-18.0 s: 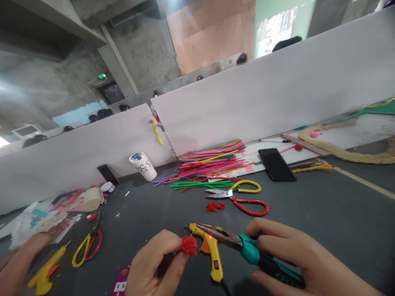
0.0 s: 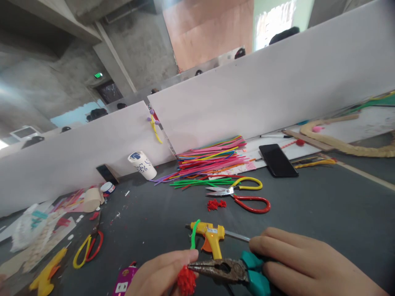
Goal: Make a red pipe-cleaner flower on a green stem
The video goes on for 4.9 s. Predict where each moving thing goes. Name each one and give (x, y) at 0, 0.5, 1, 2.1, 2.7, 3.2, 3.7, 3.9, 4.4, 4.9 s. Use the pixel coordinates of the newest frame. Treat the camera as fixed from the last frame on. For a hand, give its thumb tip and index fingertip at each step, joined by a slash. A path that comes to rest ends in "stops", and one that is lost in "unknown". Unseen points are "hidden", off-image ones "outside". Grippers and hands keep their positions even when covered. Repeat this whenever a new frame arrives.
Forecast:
teal-handled needle-nose pliers: hidden (249, 268) (242, 254) (238, 262) (239, 254) (233, 253) (203, 220) (189, 213) (191, 219) (235, 210)
red pipe-cleaner flower with green stem: hidden hidden (181, 267) (179, 271) (182, 262) (169, 261) (173, 235) (171, 217) (176, 218) (204, 215)

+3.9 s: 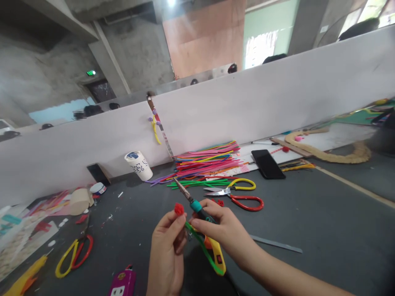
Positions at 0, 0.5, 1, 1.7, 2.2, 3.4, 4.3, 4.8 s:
teal-handled needle-nose pliers: (196, 206) (200, 212) (241, 201) (244, 171) (233, 159) (229, 163) (232, 164) (231, 176)
red pipe-cleaner flower with green stem: (180, 210) (185, 211) (210, 209) (199, 179) (219, 178) (220, 180) (219, 179) (216, 179)
left hand: (187, 213)/(183, 215) (191, 216)/(189, 216) (209, 219)/(221, 220) (194, 193)/(211, 188) (225, 181)/(225, 179) (224, 178)/(219, 178) (224, 181)/(217, 177) (221, 181)/(214, 178)
right hand: (191, 222)/(194, 230) (195, 228)/(195, 233) (236, 218)/(238, 225) (241, 189)/(243, 197) (225, 178)/(227, 177) (222, 183)/(230, 182) (228, 181)/(231, 183) (230, 185)/(228, 190)

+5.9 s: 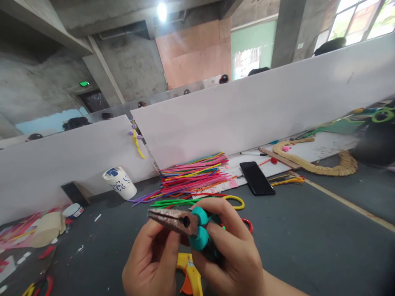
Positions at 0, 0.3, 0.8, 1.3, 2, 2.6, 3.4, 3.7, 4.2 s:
teal-handled needle-nose pliers: (197, 229) (197, 221) (210, 208) (203, 205) (194, 208) (194, 205) (200, 193) (193, 206) (191, 223)
red pipe-cleaner flower with green stem: (176, 220) (174, 220) (174, 228) (182, 232) (191, 230) (193, 227) (191, 203) (186, 221) (170, 242)
left hand: (178, 226)/(172, 220) (175, 223)/(170, 218) (179, 229)/(175, 219) (183, 228)/(181, 228) (196, 232)/(192, 224) (192, 228)/(193, 228) (195, 225)/(194, 235) (196, 252)/(191, 263) (176, 262)/(183, 263)
right hand: (200, 236)/(195, 245) (198, 230)/(192, 242) (207, 224)/(214, 244) (201, 219)/(209, 236) (190, 231)/(192, 240) (188, 234)/(192, 232) (193, 208)/(195, 211) (187, 231)/(190, 226) (183, 249)/(187, 247)

